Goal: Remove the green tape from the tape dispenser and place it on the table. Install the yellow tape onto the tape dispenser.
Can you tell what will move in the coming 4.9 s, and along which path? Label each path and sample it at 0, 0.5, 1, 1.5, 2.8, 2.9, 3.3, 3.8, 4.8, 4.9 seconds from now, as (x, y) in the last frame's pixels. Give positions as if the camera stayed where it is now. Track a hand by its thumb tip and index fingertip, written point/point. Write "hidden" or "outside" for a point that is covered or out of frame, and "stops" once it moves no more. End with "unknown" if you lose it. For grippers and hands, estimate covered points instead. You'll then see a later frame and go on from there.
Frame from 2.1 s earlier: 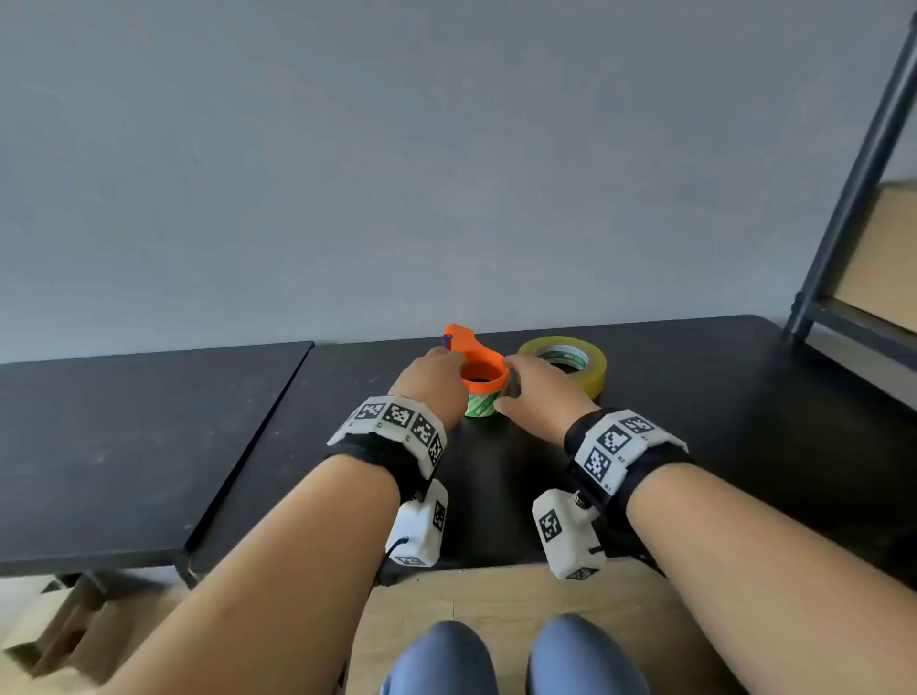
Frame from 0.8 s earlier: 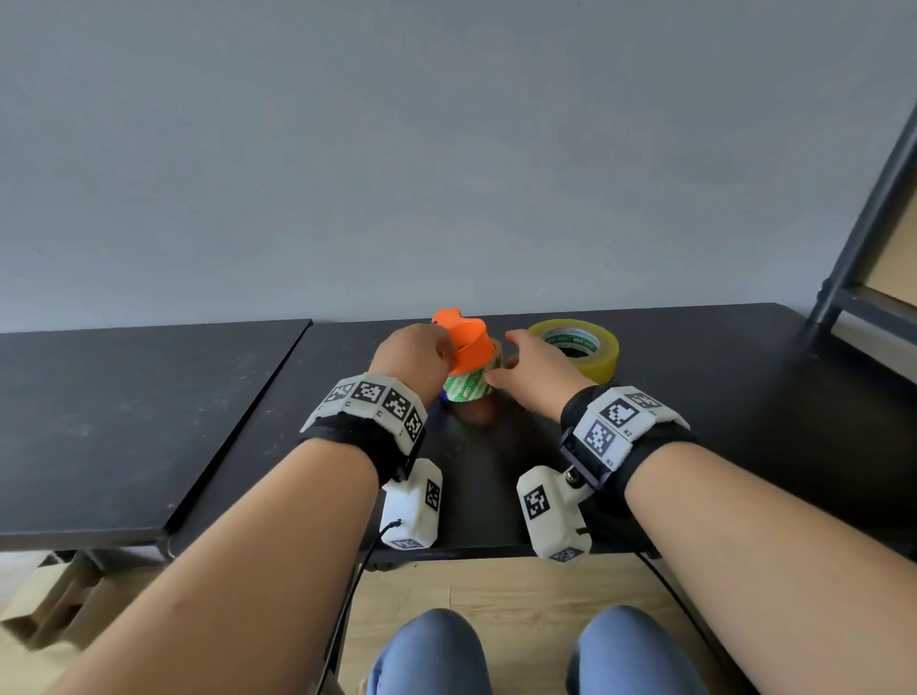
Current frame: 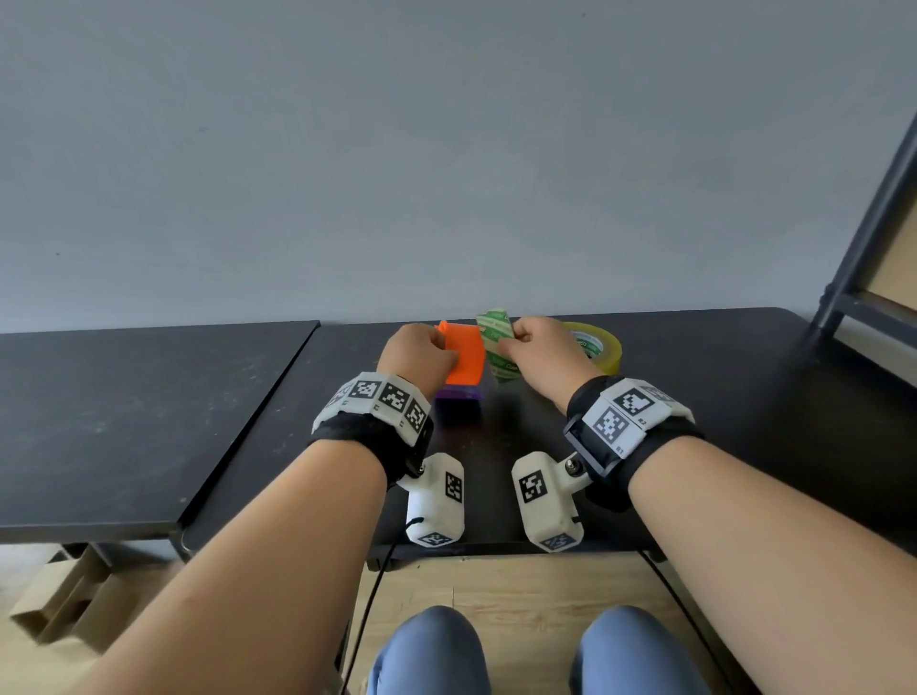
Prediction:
orange and purple tape dispenser: (461, 358) (510, 342) (528, 350) (485, 357) (451, 369) (451, 368) (468, 366) (500, 356) (435, 388) (436, 397)
green tape roll: (497, 344) (607, 318) (650, 384) (683, 385) stops
yellow tape roll: (595, 348) (595, 348) (595, 348) (595, 348) (595, 348) (595, 348) (585, 349) (570, 346) (419, 323) (419, 341)
left hand: (447, 358)/(445, 368) (507, 337)/(510, 344) (513, 346)/(506, 349) (469, 345)/(469, 362) (428, 379)/(431, 376) (416, 380)/(428, 376) (440, 360)/(453, 334) (475, 348)/(489, 325) (370, 323)/(374, 342) (377, 342)/(384, 355)
right hand: (502, 338)/(499, 345) (624, 340)/(609, 343) (679, 382)/(661, 384) (560, 361)/(556, 342) (494, 373)/(493, 338) (496, 374)/(496, 335) (538, 352)/(530, 326) (564, 364)/(560, 362) (455, 346)/(427, 333) (452, 362)/(424, 348)

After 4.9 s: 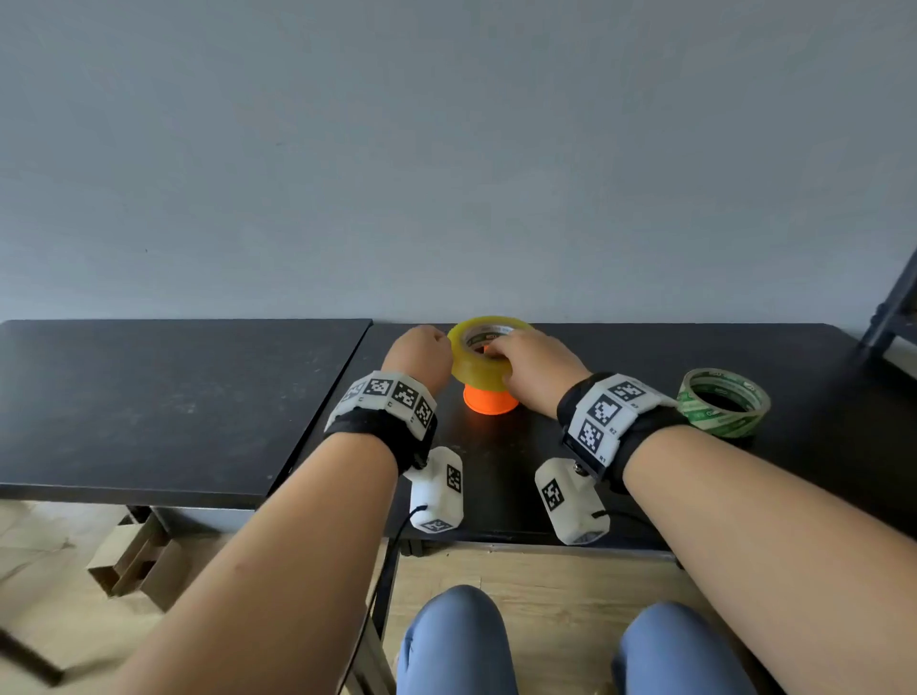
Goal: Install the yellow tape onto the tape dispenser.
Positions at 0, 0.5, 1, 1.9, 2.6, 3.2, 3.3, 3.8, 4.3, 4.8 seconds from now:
orange and purple tape dispenser: (490, 398) (489, 404) (490, 364) (530, 325) (552, 277) stops
yellow tape roll: (489, 351) (482, 367) (486, 388) (524, 342) (561, 308) stops
left hand: (438, 346)/(444, 358) (438, 353)/(450, 345) (447, 388)/(448, 391) (490, 330)/(505, 341) (549, 306)/(541, 301) (540, 291)/(539, 303) (540, 290)/(539, 304) (550, 306)/(548, 304) (547, 296)/(544, 304) (548, 313)/(546, 304)
right hand: (507, 368)/(480, 353) (497, 381)/(469, 367) (486, 407)/(479, 377) (520, 370)/(516, 338) (563, 286)/(563, 314) (561, 290)/(558, 305) (562, 287)/(556, 308) (565, 292)/(564, 301) (558, 303)/(560, 311) (560, 302)/(555, 314)

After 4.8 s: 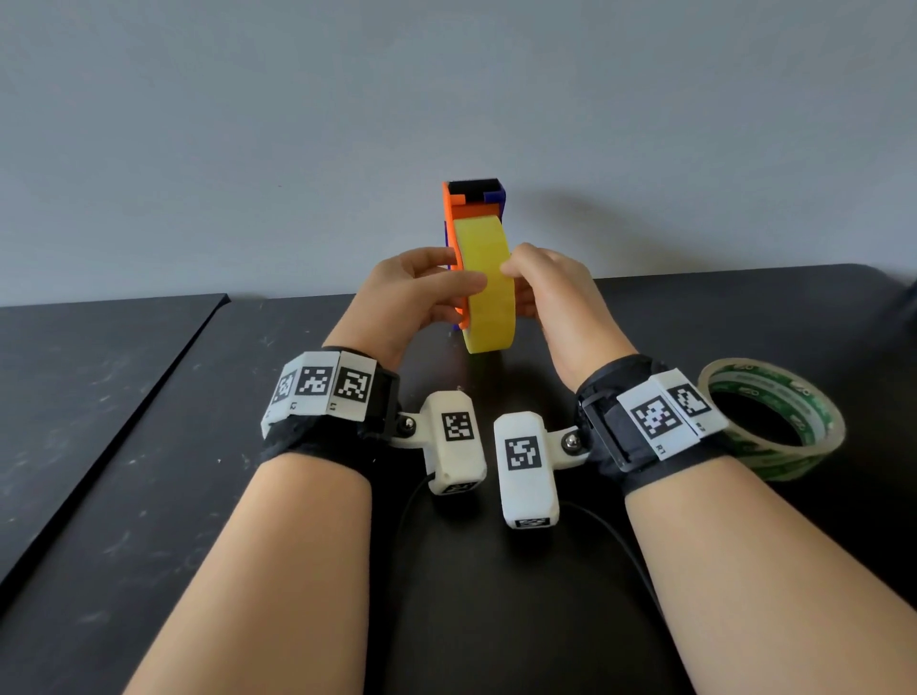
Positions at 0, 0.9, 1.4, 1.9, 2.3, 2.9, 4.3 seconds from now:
orange and purple tape dispenser: (468, 216) (462, 217) (460, 217) (453, 281) (457, 288) (455, 300) (456, 300)
left hand: (478, 279)/(475, 262) (473, 246)/(470, 261) (483, 279)/(474, 260) (468, 243)/(469, 262) (481, 273)/(474, 255) (458, 233)/(460, 266) (479, 280)/(469, 260)
right hand: (496, 260)/(490, 281) (492, 280)/(484, 284) (488, 279)/(490, 288) (488, 281)/(495, 293) (489, 272)/(482, 282) (480, 285)/(484, 303) (486, 274)/(485, 290)

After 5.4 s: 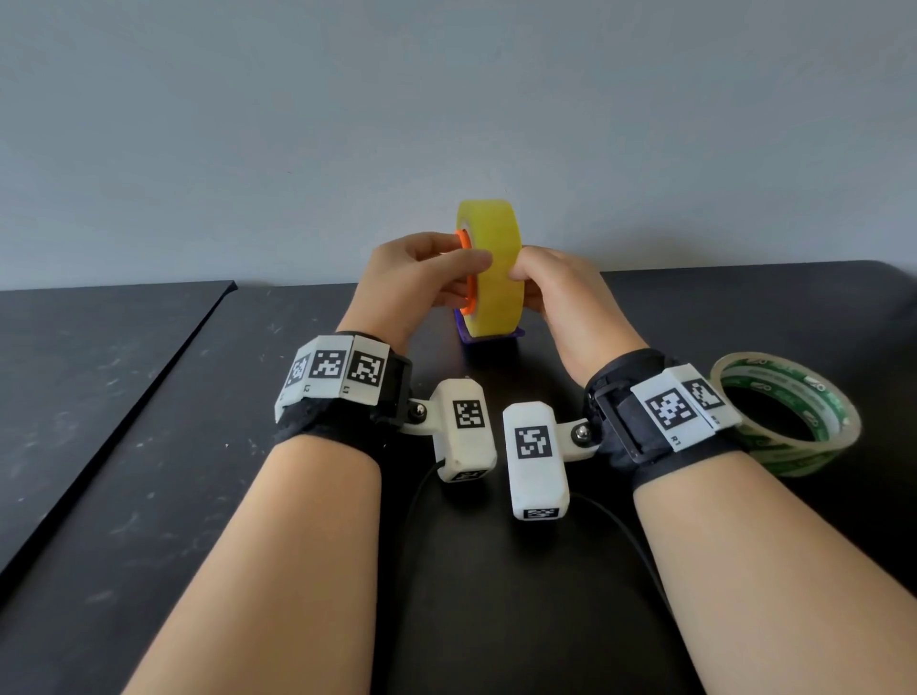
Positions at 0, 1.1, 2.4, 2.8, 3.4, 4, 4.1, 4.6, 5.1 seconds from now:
left hand: (487, 255)/(479, 251) (488, 249)/(482, 260) (480, 254)/(479, 259) (484, 248)/(480, 257) (473, 222)/(471, 261) (485, 261)/(479, 265) (482, 259)/(478, 265) (471, 232)/(470, 262) (485, 251)/(477, 262)
right hand: (500, 264)/(497, 266) (504, 253)/(494, 266) (498, 279)/(502, 289) (493, 267)/(488, 280) (499, 280)/(512, 295) (497, 276)/(509, 287) (500, 273)/(508, 290) (497, 275)/(498, 288) (497, 269)/(494, 285)

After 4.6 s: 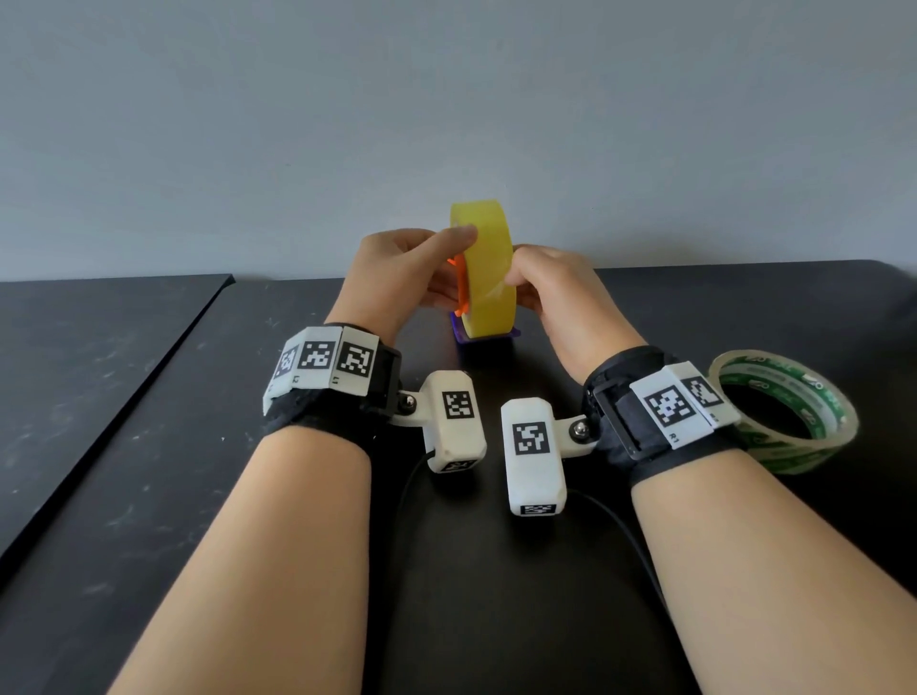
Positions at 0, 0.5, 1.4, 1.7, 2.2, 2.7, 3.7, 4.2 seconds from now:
orange and purple tape dispenser: (463, 289) (465, 288) (462, 287) (464, 288) (463, 286) (461, 282) (449, 288) (439, 334)
yellow tape roll: (486, 268) (488, 267) (486, 267) (487, 268) (486, 265) (483, 265) (472, 269) (469, 322)
left hand: (470, 227)/(469, 257) (484, 247)/(476, 257) (475, 228)/(472, 255) (478, 230)/(472, 257) (473, 226)/(472, 258) (450, 226)/(465, 251) (451, 277)/(468, 260) (467, 348)/(477, 300)
right hand: (496, 270)/(497, 284) (496, 264)/(493, 280) (494, 276)/(495, 292) (491, 257)/(482, 274) (493, 252)/(513, 204) (499, 246)/(496, 242) (485, 246)/(479, 242) (480, 283)/(476, 287)

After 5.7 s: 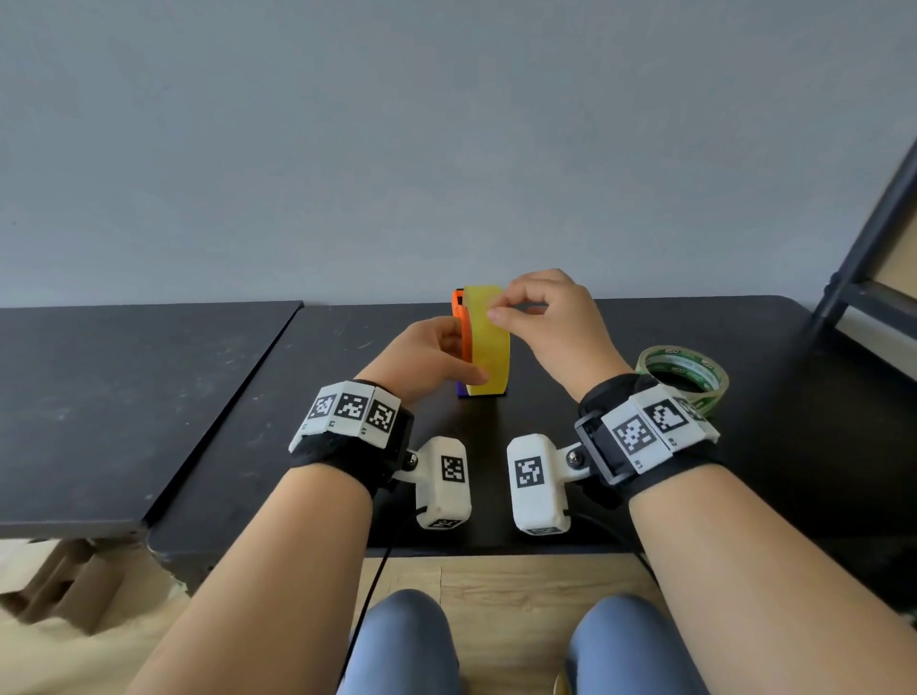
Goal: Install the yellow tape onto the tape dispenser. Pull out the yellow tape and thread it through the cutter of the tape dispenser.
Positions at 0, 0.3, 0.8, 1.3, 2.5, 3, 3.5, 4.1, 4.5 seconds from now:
orange and purple tape dispenser: (463, 335) (462, 333) (466, 338) (493, 285) (502, 287) (505, 285) (514, 285) (515, 289) (527, 295)
yellow tape roll: (487, 340) (489, 339) (490, 342) (510, 339) (511, 345) (507, 347) (508, 349) (502, 353) (500, 355)
left hand: (487, 379)/(491, 344) (488, 383)/(489, 344) (467, 310)/(472, 325) (488, 341)/(496, 345) (488, 340)/(500, 341) (530, 345)/(523, 335) (526, 342)/(521, 338) (532, 321)/(513, 335) (522, 311)/(513, 331)
right hand: (491, 310)/(488, 308) (494, 309)/(492, 302) (496, 314)/(495, 306) (516, 297)/(513, 292) (515, 290)/(511, 288) (523, 287)/(512, 292) (532, 289)/(529, 290) (547, 283)/(540, 289) (556, 276)/(555, 278)

